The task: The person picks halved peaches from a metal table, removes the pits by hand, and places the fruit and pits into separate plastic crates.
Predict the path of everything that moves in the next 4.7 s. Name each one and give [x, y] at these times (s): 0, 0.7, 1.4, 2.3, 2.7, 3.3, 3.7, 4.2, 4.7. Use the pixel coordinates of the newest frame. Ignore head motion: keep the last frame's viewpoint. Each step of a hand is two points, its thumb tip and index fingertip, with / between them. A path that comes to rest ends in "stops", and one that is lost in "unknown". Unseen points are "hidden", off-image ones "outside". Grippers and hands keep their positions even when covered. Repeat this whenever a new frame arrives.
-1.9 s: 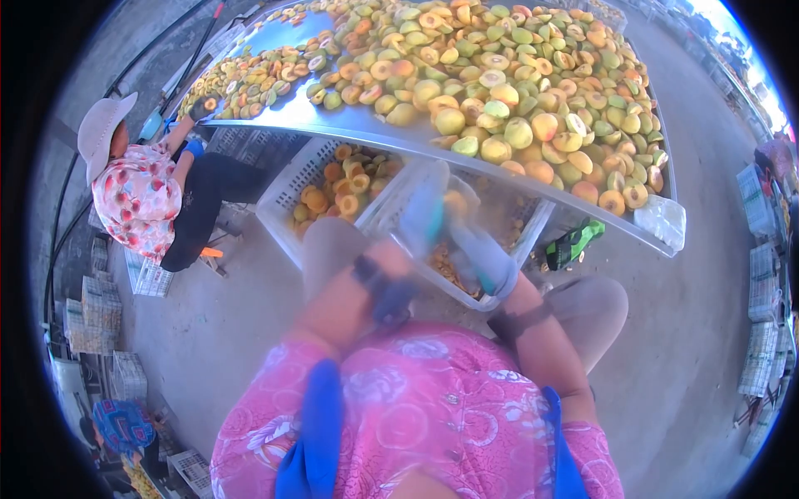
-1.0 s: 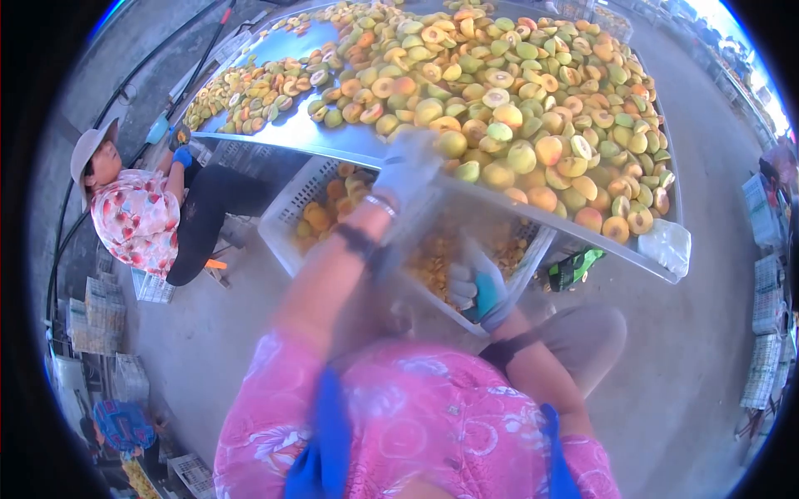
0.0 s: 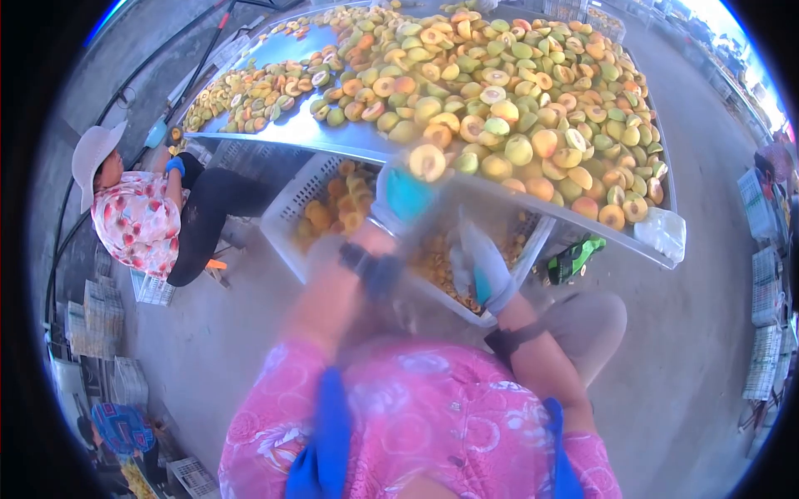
small metal pitting knife: [461, 217] hidden hidden [436, 246] [460, 226] [462, 221] [451, 216] hidden hidden
yellow peach half: [427, 162] [461, 206] [458, 213] [443, 234] [380, 185] hidden hidden hidden hidden
small orange peach half: [445, 159] [445, 159] [445, 159] [445, 159] [445, 159] [451, 149] [453, 192] [459, 208] [461, 213]
left hand: [425, 161]/[439, 148] [466, 209]/[469, 192] [440, 183]/[466, 193] [428, 200]/[446, 219] [376, 156]/[397, 156] [451, 160]/[447, 139] [450, 188]/[462, 182] [458, 210]/[462, 193] [444, 196]/[467, 200]
right hand: [469, 223]/[452, 238] [466, 229]/[458, 226] [463, 227]/[451, 245] [446, 251]/[436, 270] [477, 233]/[457, 245] [473, 225]/[457, 239] [474, 226]/[451, 241] [466, 224]/[460, 234] [463, 227]/[457, 233]

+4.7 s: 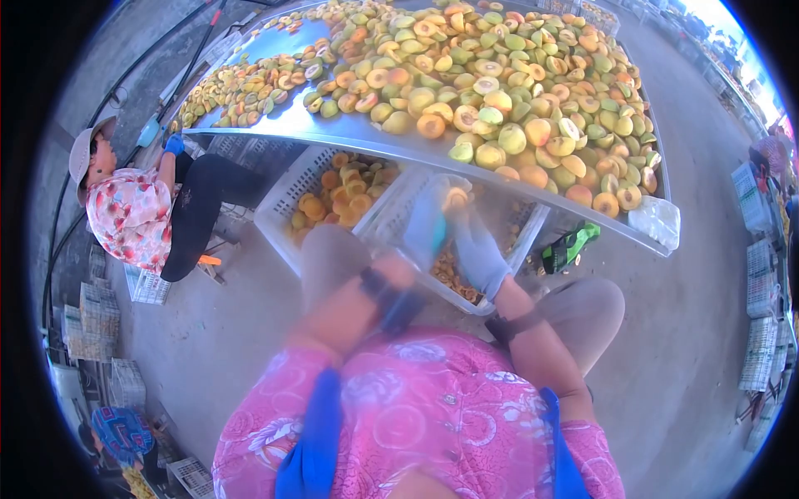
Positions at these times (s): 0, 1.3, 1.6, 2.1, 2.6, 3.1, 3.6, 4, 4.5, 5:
small metal pitting knife: hidden hidden hidden [436, 237] [453, 221] [462, 221] [458, 225] hidden hidden hidden
small orange peach half: [456, 198] [454, 209] [446, 218] [438, 218] hidden hidden hidden hidden hidden hidden
orange peach half: [438, 114] [438, 114] [438, 114] [438, 114] [438, 114] [438, 112] [439, 203] [423, 195] [422, 200] [422, 206]
left hand: [438, 183]/[461, 187] [441, 171]/[461, 199] [453, 190]/[458, 222] [430, 202]/[442, 207] [395, 137]/[382, 127] [433, 126]/[423, 114] [430, 197]/[448, 199] [409, 187]/[430, 178] [413, 195]/[429, 185] [399, 186]/[425, 191]
right hand: [458, 212]/[452, 219] [453, 223]/[444, 240] [449, 234]/[435, 249] [451, 229]/[436, 246] [464, 218]/[444, 235] [465, 226]/[451, 241] [464, 223]/[448, 234] [436, 224]/[436, 236] [424, 218]/[434, 211] [415, 225]/[423, 230]

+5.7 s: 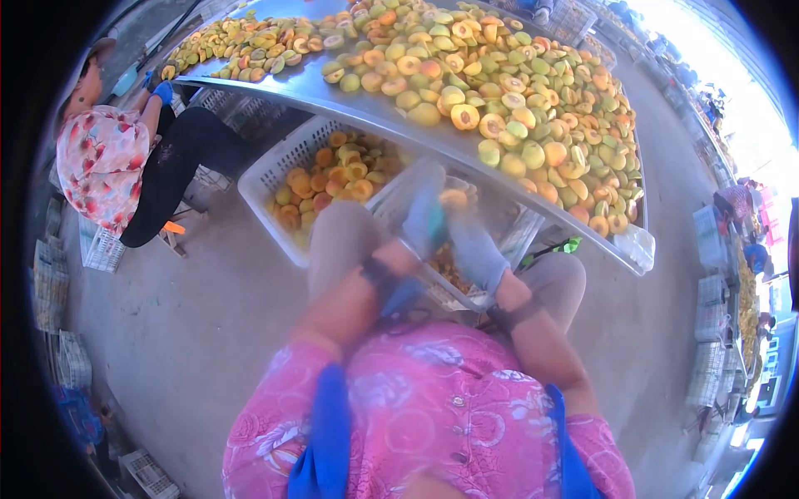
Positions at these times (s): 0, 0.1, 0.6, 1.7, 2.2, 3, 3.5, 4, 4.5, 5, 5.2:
orange peach half with reddish pit: [464, 116] [464, 116] [464, 116] [474, 124] [480, 157] [506, 193] [489, 192] [493, 203] [499, 188] [498, 202] [495, 204]
left hand: [436, 171]/[462, 184] [435, 171]/[463, 186] [457, 179]/[466, 201] [466, 129]/[471, 110] [480, 157]/[481, 148] [492, 180]/[503, 180] [478, 191]/[479, 181] [486, 184]/[490, 186] [487, 183]/[491, 178] [486, 164]/[495, 192] [485, 169]/[491, 196]
right hand: [455, 218]/[449, 222] [452, 222]/[446, 226] [459, 225]/[450, 240] [509, 208]/[497, 219] [504, 207]/[490, 206] [499, 210]/[489, 215] [497, 220]/[492, 214] [483, 227]/[487, 226] [493, 207]/[472, 216] [491, 216]/[477, 231] [484, 218]/[468, 230]

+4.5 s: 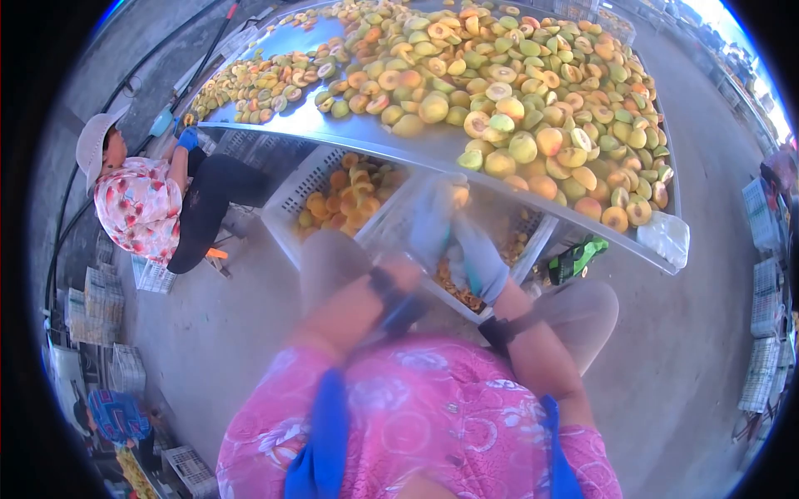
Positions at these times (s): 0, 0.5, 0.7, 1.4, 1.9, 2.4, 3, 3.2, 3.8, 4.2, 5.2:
small metal pitting knife: hidden hidden hidden [443, 230] [441, 225] [451, 209] hidden hidden hidden hidden [443, 214]
orange peach half with reddish pit: [458, 196] [458, 211] [457, 213] [402, 181] hidden hidden hidden hidden hidden hidden hidden
dull yellow peach half: [408, 126] [408, 126] [408, 126] [408, 126] [409, 109] [431, 150] [454, 197] [453, 198] [452, 202] [452, 206] hidden
yellow-green peach half: [392, 115] [392, 115] [392, 115] [392, 115] [392, 115] [392, 115] [392, 115] [392, 115] [392, 115] [392, 115] [367, 125]
left hand: [448, 192]/[458, 184] [442, 172]/[465, 199] [444, 177]/[463, 204] [399, 164]/[417, 172] [424, 129]/[412, 110] [429, 140]/[437, 140] [437, 187]/[460, 179] [441, 179]/[464, 181] [432, 175]/[457, 185] [437, 179]/[459, 192] [380, 127]/[373, 116]
right hand: [459, 216]/[443, 228] [457, 226]/[447, 243] [452, 229]/[441, 243] [455, 232]/[440, 252] [452, 226]/[436, 242] [458, 215]/[448, 226] [462, 214]/[453, 216] [457, 217]/[454, 215] [455, 225]/[442, 231] [452, 219]/[441, 239] [454, 219]/[436, 233]

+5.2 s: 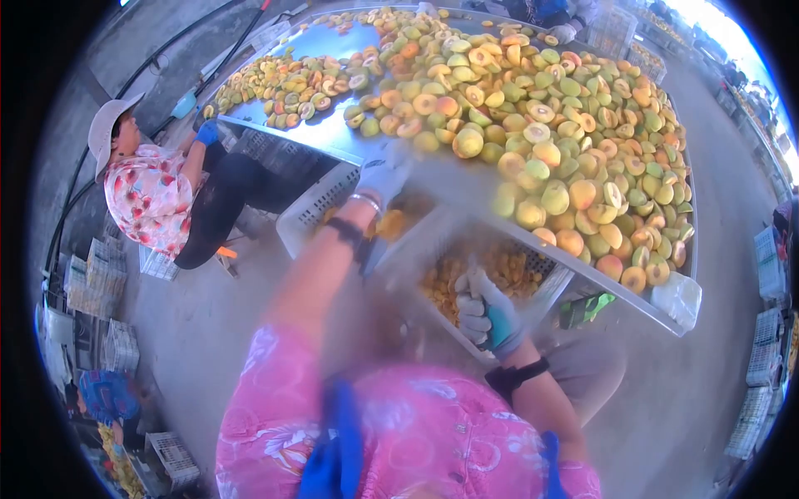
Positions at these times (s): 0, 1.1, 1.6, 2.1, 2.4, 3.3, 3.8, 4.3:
yellow-green peach half: [397, 150] [487, 237] [495, 246] [497, 269] [488, 261] [465, 291] [468, 295] [464, 316]
left hand: [413, 159]/[407, 145] [479, 232]/[487, 225] [479, 240]/[485, 232] [491, 267]/[505, 250] [467, 253]/[486, 244] [478, 272]/[481, 275] [455, 259]/[478, 281] [452, 270]/[476, 296]
right hand: [482, 272]/[463, 284] [498, 268]/[486, 274] [499, 270]/[492, 271] [496, 281]/[509, 269] [498, 288]/[504, 276] [465, 314]/[479, 303] [471, 324]/[452, 324] [458, 317]/[449, 311]

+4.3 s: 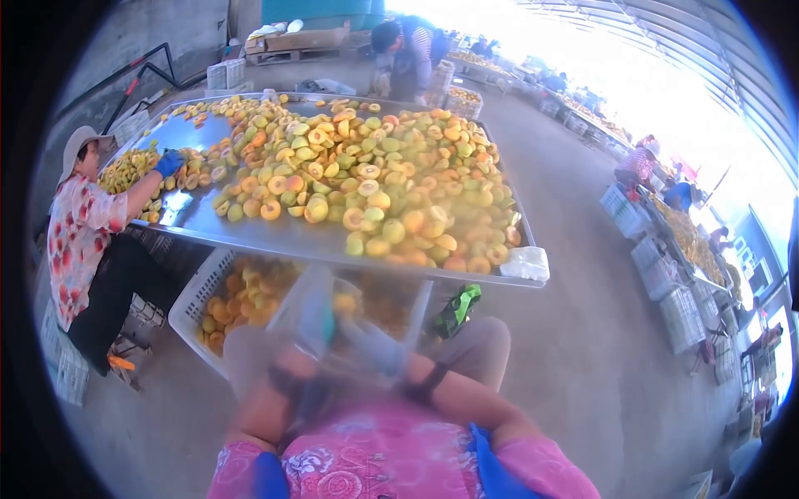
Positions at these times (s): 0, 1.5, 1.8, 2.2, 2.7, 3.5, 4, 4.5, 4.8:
yellow-green peach half: [345, 303] [339, 313] [306, 288] hidden hidden hidden hidden hidden hidden
pale green peach half: [355, 246] [355, 246] [355, 246] [355, 246] [361, 252] [342, 275] [350, 282] stops
left hand: [325, 273]/[349, 294] [335, 282]/[350, 307] [287, 263]/[308, 270] [340, 243]/[328, 226] [351, 245]/[355, 237] [345, 286]/[344, 270] [332, 276]/[342, 264] [332, 275]/[341, 260] [338, 260]/[352, 263]
right hand: [342, 323]/[334, 327] [346, 328]/[343, 346] [356, 312]/[348, 328] [367, 295]/[359, 312] [391, 278]/[381, 292] [359, 294]/[351, 305] [360, 290]/[353, 299] [360, 291]/[355, 300] [358, 296]/[354, 308]

